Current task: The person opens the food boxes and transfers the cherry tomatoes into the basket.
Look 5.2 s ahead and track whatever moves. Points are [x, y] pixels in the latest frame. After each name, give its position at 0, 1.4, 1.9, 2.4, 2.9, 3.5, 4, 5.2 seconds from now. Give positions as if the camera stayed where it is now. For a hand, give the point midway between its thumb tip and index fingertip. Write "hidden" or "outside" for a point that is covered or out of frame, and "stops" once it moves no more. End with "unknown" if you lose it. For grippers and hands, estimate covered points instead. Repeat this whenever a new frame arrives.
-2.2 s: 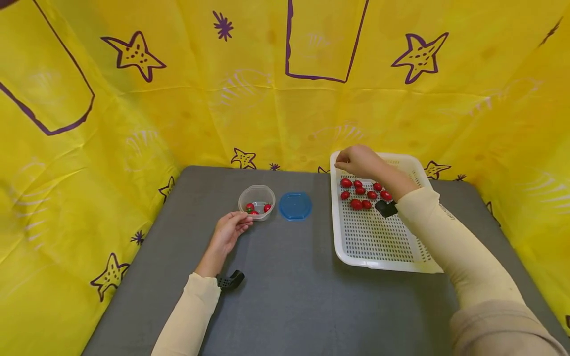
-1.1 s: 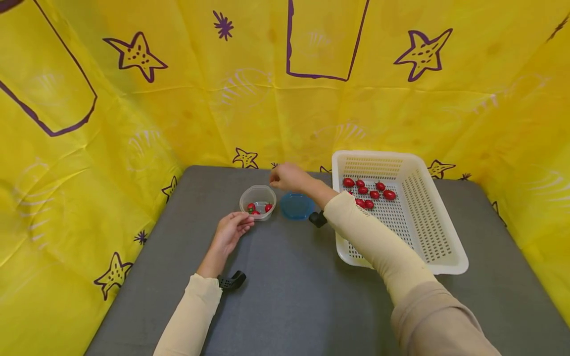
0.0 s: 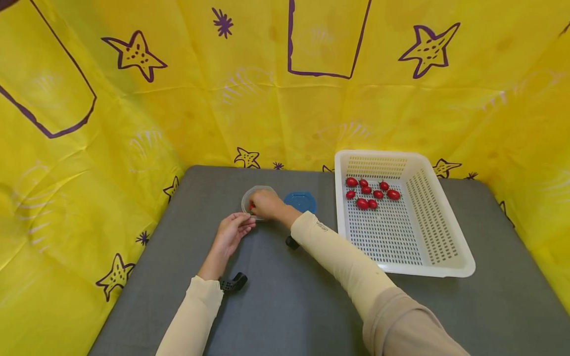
red cherry tomato with green stem: [252, 206] [253, 200] [255, 196] [271, 181] [307, 169] [349, 175] [371, 189] [382, 205]
right hand: [248, 209] [249, 204] [250, 200] [265, 186] [301, 171] [344, 177] [369, 193] [383, 211]

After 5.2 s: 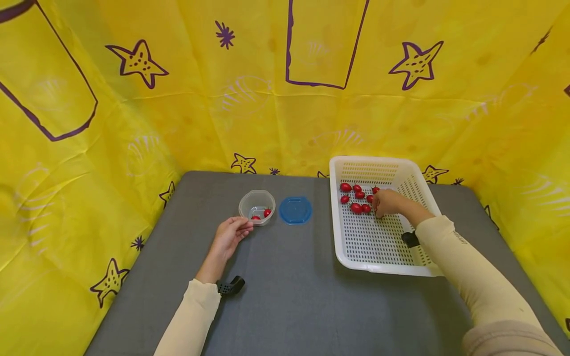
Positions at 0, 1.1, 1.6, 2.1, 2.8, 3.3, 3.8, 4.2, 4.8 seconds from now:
red cherry tomato: [256, 218] [256, 218] [256, 218] [256, 218] hidden hidden [254, 204] [255, 190] [262, 166]
right hand: [376, 214] [330, 176] [293, 179] [260, 198] [250, 215] [247, 216] [247, 209] [247, 193] [254, 169]

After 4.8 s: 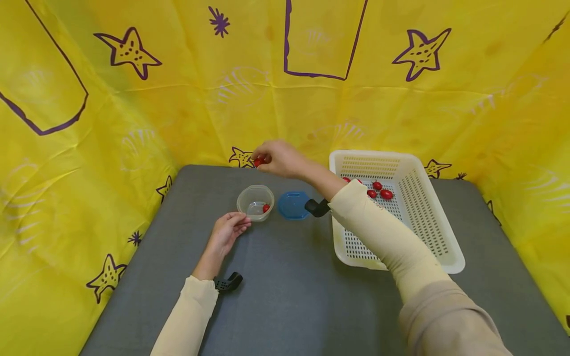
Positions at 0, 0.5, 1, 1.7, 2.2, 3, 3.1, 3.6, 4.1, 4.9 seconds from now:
red cherry tomato: [259, 161] [283, 159] [317, 164] [367, 177] [382, 190] [386, 208] stops
right hand: [251, 165] [277, 162] [311, 166] [363, 178] [380, 197] [383, 204] [383, 199] [355, 175] [308, 171] [265, 191]

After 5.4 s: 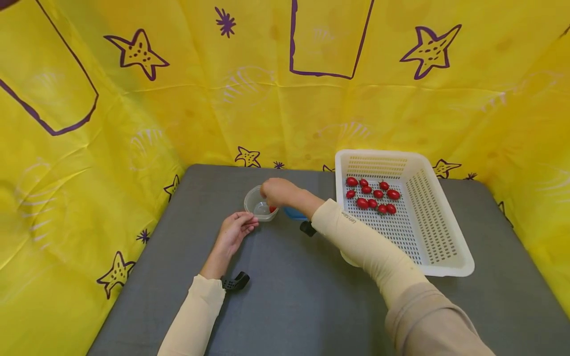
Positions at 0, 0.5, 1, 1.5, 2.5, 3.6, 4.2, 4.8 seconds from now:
red cherry tomato: [272, 209] hidden hidden hidden hidden hidden [352, 179] [352, 201]
right hand: [262, 200] [259, 207] [255, 207] [256, 208] [263, 200] [313, 174] [347, 186] [347, 209]

